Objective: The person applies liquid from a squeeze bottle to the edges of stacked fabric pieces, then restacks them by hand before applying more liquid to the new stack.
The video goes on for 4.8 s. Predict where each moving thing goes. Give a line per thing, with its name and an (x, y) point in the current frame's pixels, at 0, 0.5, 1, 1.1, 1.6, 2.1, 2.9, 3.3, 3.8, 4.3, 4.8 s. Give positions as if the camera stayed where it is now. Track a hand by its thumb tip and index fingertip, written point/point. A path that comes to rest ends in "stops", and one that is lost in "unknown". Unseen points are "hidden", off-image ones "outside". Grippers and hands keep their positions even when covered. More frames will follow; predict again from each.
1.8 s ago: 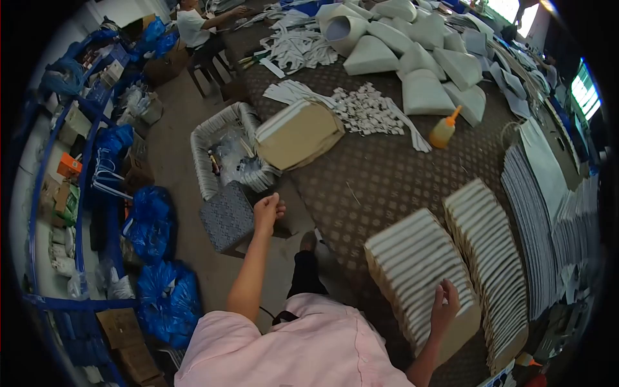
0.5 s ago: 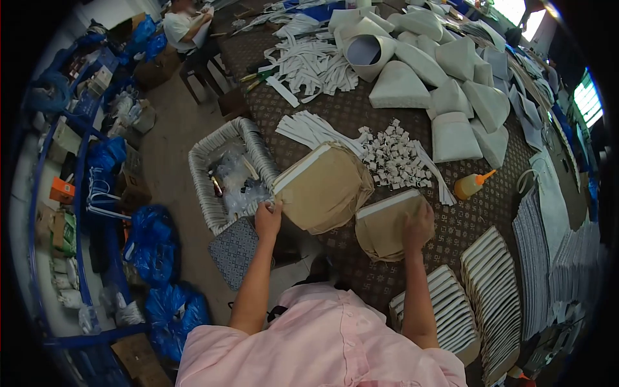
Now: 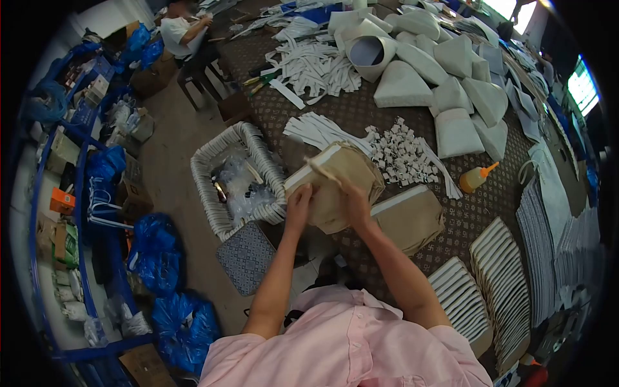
tan fabric piece with white edge: (331, 184) (429, 219) (417, 226) (415, 224) (414, 224) (411, 226) hidden hidden hidden hidden hidden
tan fabric piece with white edge: hidden (332, 187) (332, 187) (332, 187) (332, 187) (333, 187) (419, 206) (422, 244) (418, 232) stops
left hand: (312, 186)/(316, 191) (377, 217)/(383, 214) (386, 232)/(379, 241) (385, 232)/(378, 242) (387, 232)/(378, 243) (294, 209)/(295, 222) (342, 201)/(357, 201) (397, 251)/(394, 254) (387, 234)/(383, 244) (383, 238)/(376, 249) (383, 240)/(376, 248)
right hand: (339, 190)/(337, 176) (463, 227)/(460, 220) (442, 221)/(444, 218) (439, 220)/(440, 217) (437, 221)/(440, 217) (371, 219)/(378, 199) (462, 223)/(461, 210) (452, 248)/(452, 239) (448, 230)/(445, 228) (441, 230)/(442, 227) (442, 231)/(442, 228)

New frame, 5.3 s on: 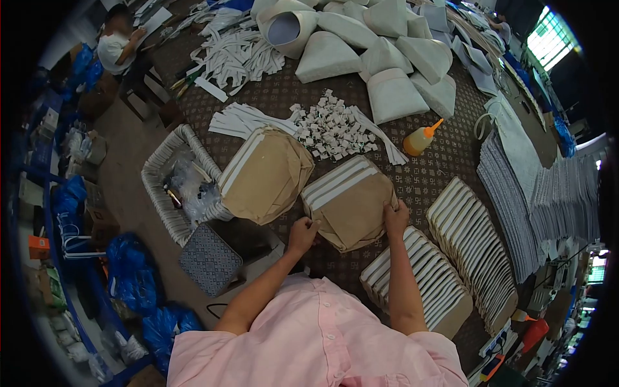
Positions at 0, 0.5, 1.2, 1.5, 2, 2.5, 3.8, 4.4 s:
tan fabric piece with white edge: (352, 210) (351, 210) (323, 224) (323, 224) (323, 224) hidden hidden hidden
tan fabric piece with white edge: (267, 176) (267, 176) (268, 176) (267, 175) (342, 149) (364, 218) (355, 214) (361, 227)
left hand: (320, 221)/(314, 230) (319, 221)/(314, 229) (238, 207)/(239, 216) (234, 203)/(225, 200) (285, 207)/(273, 188) (336, 233)/(331, 242) (315, 219)/(304, 218) (324, 227)/(316, 229)
right hand: (387, 203)/(391, 204) (387, 203)/(391, 207) (273, 223)/(268, 195) (256, 212)/(247, 196) (376, 182)/(379, 164) (400, 220)/(399, 216) (388, 187)/(400, 175) (408, 204)/(412, 200)

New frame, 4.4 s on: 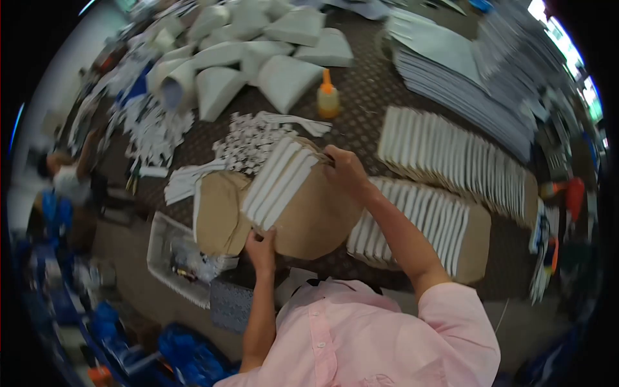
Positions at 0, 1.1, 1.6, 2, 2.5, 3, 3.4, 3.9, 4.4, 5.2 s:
tan fabric piece with white edge: (311, 208) (502, 261) (490, 251) (487, 252) (493, 256) (485, 260) (485, 260) hidden hidden hidden
tan fabric piece with white edge: (221, 213) (221, 213) (221, 213) (221, 213) (221, 213) (221, 213) (221, 213) (217, 210) (212, 183) (285, 200)
tan fabric piece with white edge: hidden hidden hidden hidden hidden hidden hidden hidden (211, 227) (213, 214)
left hand: (273, 228)/(269, 233) (488, 290)/(483, 288) (479, 278)/(474, 279) (473, 280)/(468, 280) (477, 285)/(471, 286) (401, 305)/(402, 303) (276, 310)/(282, 307) (198, 244)/(202, 248) (209, 239)/(206, 236) (198, 239)/(202, 247)
right hand: (327, 163)/(328, 157) (507, 228)/(508, 221) (491, 218)/(489, 210) (490, 220)/(488, 211) (501, 223)/(503, 212) (499, 244)/(499, 239) (324, 296)/(316, 281) (217, 253)/(200, 236) (209, 180)/(211, 170) (282, 184)/(281, 158)

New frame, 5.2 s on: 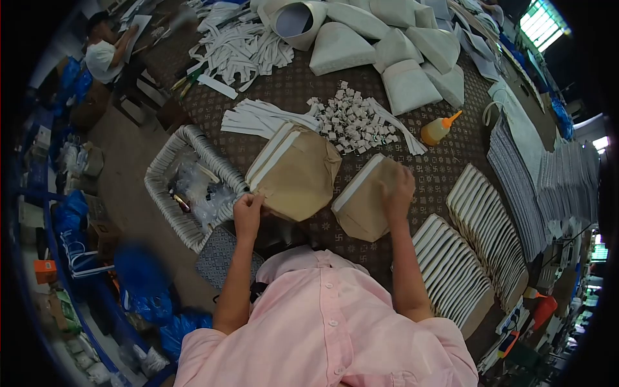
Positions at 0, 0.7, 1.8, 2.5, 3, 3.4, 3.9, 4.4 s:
tan fabric piece with white edge: (370, 198) (366, 222) hidden hidden hidden hidden hidden hidden
tan fabric piece with white edge: (295, 174) (358, 157) (388, 202) (376, 204) stops
tan fabric piece with white edge: hidden (295, 174) (295, 174) (295, 174) (297, 168) (297, 170) (299, 170) (389, 157)
left hand: (262, 193)/(262, 203) (297, 205)/(288, 189) (355, 221)/(353, 230) (314, 219)/(313, 229) (276, 194)/(278, 208) (262, 190)/(272, 199) (286, 200)/(281, 190) (292, 200)/(284, 190)
right hand: (382, 185)/(400, 164) (390, 140)/(386, 126) (411, 187)/(408, 181) (430, 184)/(428, 183) (296, 200)/(291, 180) (299, 193)/(305, 192) (313, 170)/(312, 171) (454, 151)/(447, 148)

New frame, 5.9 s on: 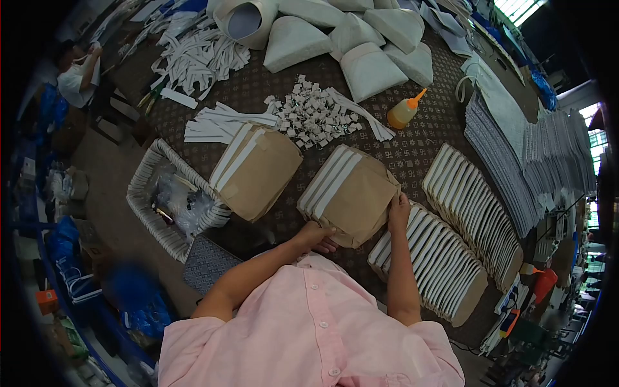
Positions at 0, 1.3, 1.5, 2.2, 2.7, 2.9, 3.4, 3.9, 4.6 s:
tan fabric piece with white edge: (258, 173) (258, 173) (258, 173) (270, 165) (322, 159) (340, 179) (372, 216) (361, 203) (360, 201)
left hand: (335, 229)/(334, 237) (237, 209)/(242, 218) (233, 205)/(238, 214) (247, 191)/(249, 184) (255, 188)/(262, 183) (295, 197)/(297, 195) (343, 236)/(343, 240) (339, 222)/(335, 234) (295, 221)/(295, 235)
right hand: (395, 191)/(389, 190) (387, 202)/(391, 195) (390, 200)/(401, 191) (268, 178)/(257, 167) (355, 160)/(356, 146) (363, 207)/(368, 188) (407, 208)/(406, 197) (388, 189)/(387, 185) (390, 190)/(392, 181)

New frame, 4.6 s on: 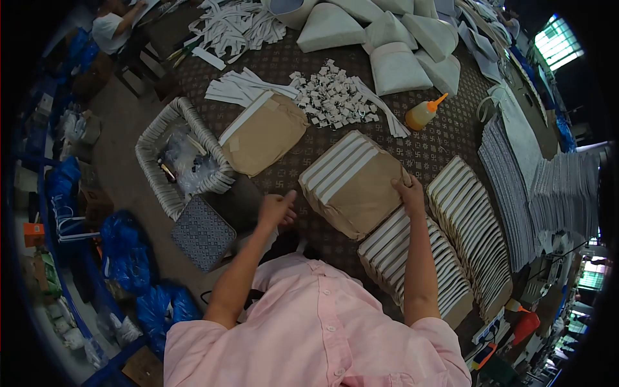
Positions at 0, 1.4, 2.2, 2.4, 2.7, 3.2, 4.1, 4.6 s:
tan fabric piece with white edge: (264, 133) (375, 201) (364, 197) (365, 197) (364, 198) (359, 194) (422, 347) (446, 326)
left hand: (293, 192)/(291, 207) (342, 220)/(338, 229) (341, 215)/(335, 224) (340, 215)/(335, 224) (330, 213)/(320, 213) (334, 214)/(325, 213) (419, 359)/(418, 348) (442, 354)/(439, 350)
right hand: (394, 184)/(398, 177) (403, 204)/(407, 194) (396, 196)/(397, 189) (399, 196)/(401, 188) (397, 168)/(410, 152) (391, 166)/(393, 161) (455, 350)/(459, 349) (475, 321)/(478, 313)

